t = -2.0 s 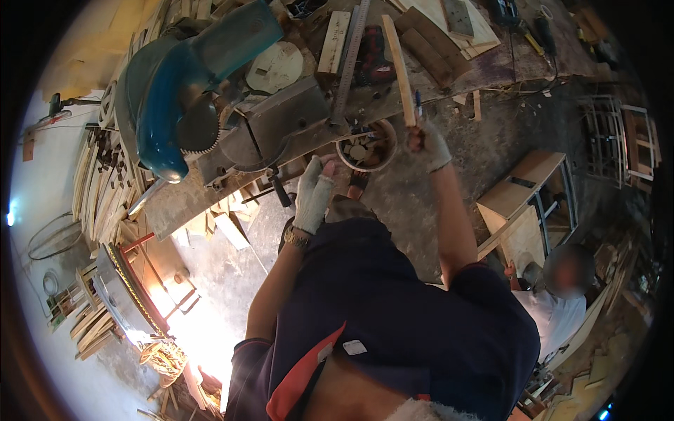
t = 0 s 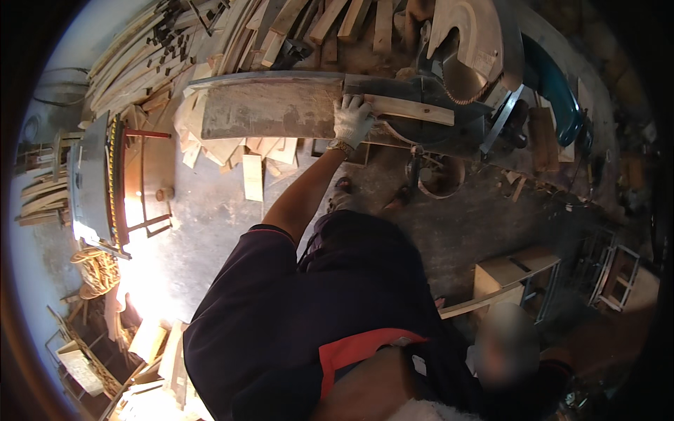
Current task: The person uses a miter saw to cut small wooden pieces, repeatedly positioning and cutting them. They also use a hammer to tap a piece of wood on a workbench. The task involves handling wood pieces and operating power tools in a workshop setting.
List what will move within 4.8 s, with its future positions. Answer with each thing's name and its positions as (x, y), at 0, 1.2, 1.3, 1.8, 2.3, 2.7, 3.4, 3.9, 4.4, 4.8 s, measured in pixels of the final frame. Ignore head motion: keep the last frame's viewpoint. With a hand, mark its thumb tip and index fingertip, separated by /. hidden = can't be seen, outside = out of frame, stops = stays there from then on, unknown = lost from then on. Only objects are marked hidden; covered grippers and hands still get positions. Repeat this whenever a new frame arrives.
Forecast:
light wooden strip: (400, 107) (398, 97) (397, 97) (398, 97) (393, 97) (389, 98) (386, 100) (386, 101) (389, 99) (387, 95)
teal and silver miter saw: (500, 55) (489, 52) (489, 52) (485, 68) (474, 93) (472, 101) (466, 107) (465, 110) (461, 108) (490, 69)

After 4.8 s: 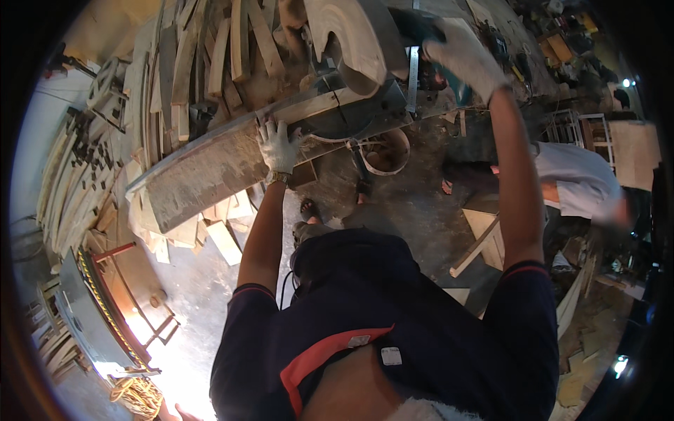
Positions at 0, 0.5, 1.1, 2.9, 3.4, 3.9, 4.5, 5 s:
light wooden strip: (300, 111) (308, 124) (460, 112) hidden hidden hidden (477, 55) (477, 55)
small wooden offcut: hidden (355, 93) (353, 94) (327, 413) hidden hidden hidden hidden
teal and silver miter saw: (374, 40) (400, 32) stops
dark weathered wooden plank: hidden hidden hidden hidden hidden (342, 203) (327, 150) (312, 120)
left hand: (298, 128)/(280, 124) (293, 155)/(278, 143) (338, 109)/(318, 93) (328, 400)/(326, 393) (296, 316)/(298, 311) (314, 222)/(302, 212) (300, 163)/(295, 159) (307, 136)/(298, 119)
right hand: (423, 46)/(426, 42) (409, 90)/(400, 95) (463, 125)/(451, 126) (374, 190)/(374, 186) (379, 203)/(378, 203) (381, 176)/(370, 193) (389, 145)/(378, 143) (440, 117)/(433, 113)

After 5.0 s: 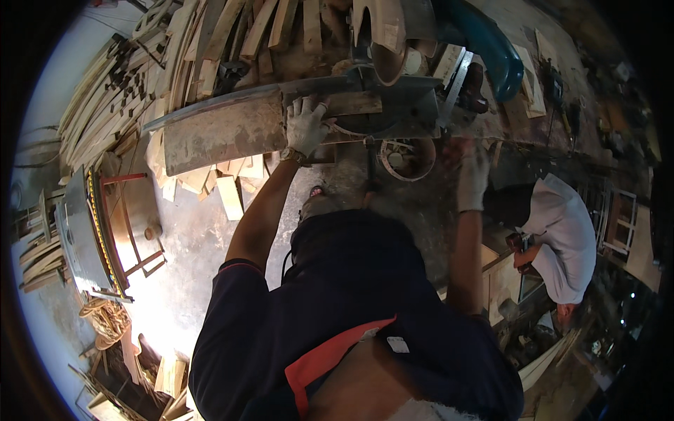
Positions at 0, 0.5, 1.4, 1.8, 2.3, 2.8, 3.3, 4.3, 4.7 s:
teal and silver miter saw: (432, 37) (416, 27) (426, 30) (427, 27) (414, 39) (412, 56) (412, 19) (385, 17) (385, 17)
dark weathered wooden plank: (339, 104) (336, 96) (336, 99) (336, 97) (336, 95) (339, 95) (337, 139) (462, 226) (491, 206)
left hand: (331, 118)/(325, 99) (329, 108)/(326, 100) (327, 112)/(325, 102) (328, 107)/(325, 98) (332, 106)/(324, 98) (334, 109)/(323, 98) (328, 164)/(313, 139) (449, 234)/(473, 222) (484, 210)/(499, 201)
right hand: (469, 140)/(465, 133) (472, 10)/(473, 3) (486, 23)/(478, 3) (484, 21)/outside (466, 30)/outside (459, 71)/(468, 43) (457, 54)/(474, 51) (474, 228)/(477, 227) (500, 210)/(502, 211)

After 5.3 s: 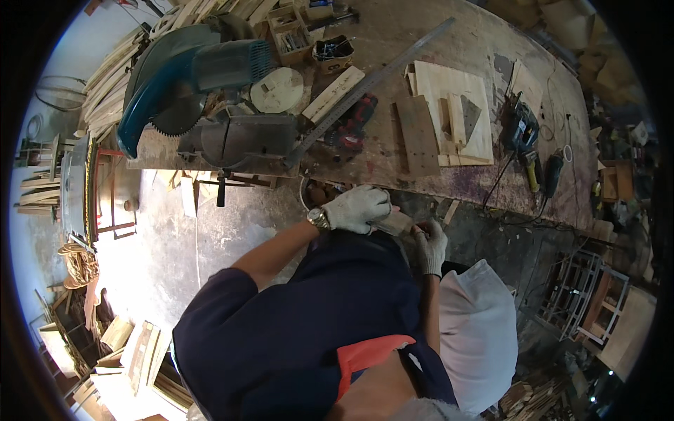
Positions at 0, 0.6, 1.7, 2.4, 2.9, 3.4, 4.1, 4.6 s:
dark weathered wooden plank: (392, 222) (389, 181) (377, 100) (435, 120) (464, 131) (471, 132) (466, 131) (456, 131)
black-handled claw hammer: (333, 19) hidden (349, 24) (506, 53) (548, 90) (575, 103) (557, 109) (567, 105)
left hand: (371, 227)/(395, 207) (380, 192)/(370, 179) (376, 101)/(371, 110) (438, 138)/(425, 119) (466, 157)/(448, 127) (473, 158)/(453, 126) (460, 155)/(445, 121) (458, 162)/(442, 132)
right hand: (418, 229)/(421, 226) (407, 166)/(408, 154) (368, 32)/(371, 32) (490, 79)/(489, 83) (514, 98)/(507, 102) (544, 92)/(533, 106) (539, 98)/(526, 112) (538, 94)/(527, 112)

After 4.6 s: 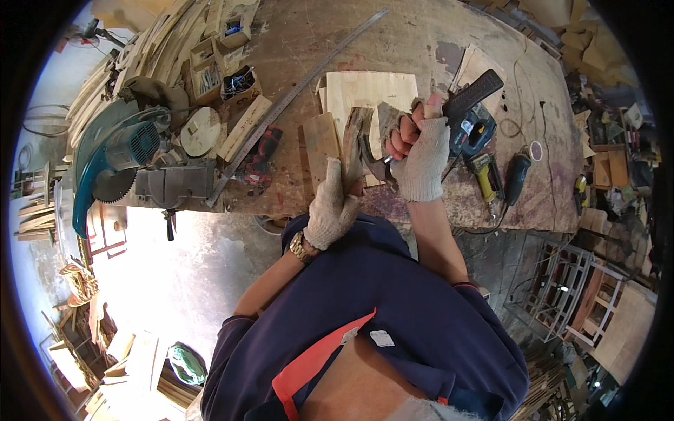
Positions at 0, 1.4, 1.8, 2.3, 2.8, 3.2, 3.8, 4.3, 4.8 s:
dark weathered wooden plank: (353, 156) (360, 154) (360, 158) (366, 154) (371, 158) (366, 161) (368, 169) (338, 162) (385, 159)
black-handled claw hammer: (423, 128) (434, 135) (445, 135) (447, 151) (450, 171) (456, 159) (461, 153) (448, 156) (434, 211)
left hand: (355, 192)/(337, 160) (363, 185)/(340, 152) (354, 187)/(344, 155) (366, 182)/(365, 162) (365, 187)/(364, 163) (355, 188)/(347, 155) (355, 200)/(354, 162) (338, 174)/(326, 149) (388, 162)/(385, 142)
right hand: (436, 98)/(420, 128) (458, 107)/(434, 140) (467, 98)/(452, 132) (457, 135)/(435, 159) (465, 164)/(439, 169) (480, 145)/(453, 166) (501, 141)/(468, 164) (450, 136)/(442, 153) (433, 203)/(429, 194)

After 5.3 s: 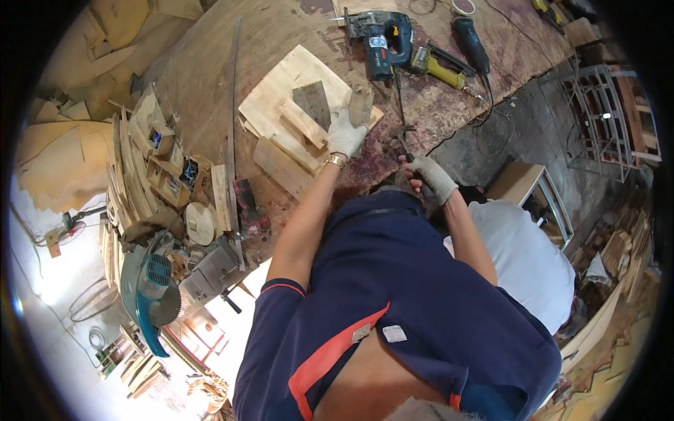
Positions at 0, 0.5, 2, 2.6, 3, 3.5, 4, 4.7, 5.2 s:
black-handled claw hammer: (413, 165) (394, 120) (392, 110) (384, 109) (402, 122) (395, 120) (370, 120) (393, 105) (378, 100)
left hand: (364, 126)/(345, 107) (372, 126)/(346, 97) (372, 124)/(347, 99) (371, 125)/(347, 97) (347, 120)/(339, 113) (354, 129)/(345, 117) (352, 122)/(347, 117) (362, 130)/(338, 101) (368, 117)/(340, 99)
right hand: (408, 159)/(403, 157) (394, 133)/(398, 127) (382, 121)/(390, 118) (375, 119)/(380, 118) (394, 131)/(398, 129) (388, 127)/(393, 122) (383, 127)/(389, 122) (389, 119)/(393, 116) (380, 106)/(386, 104)

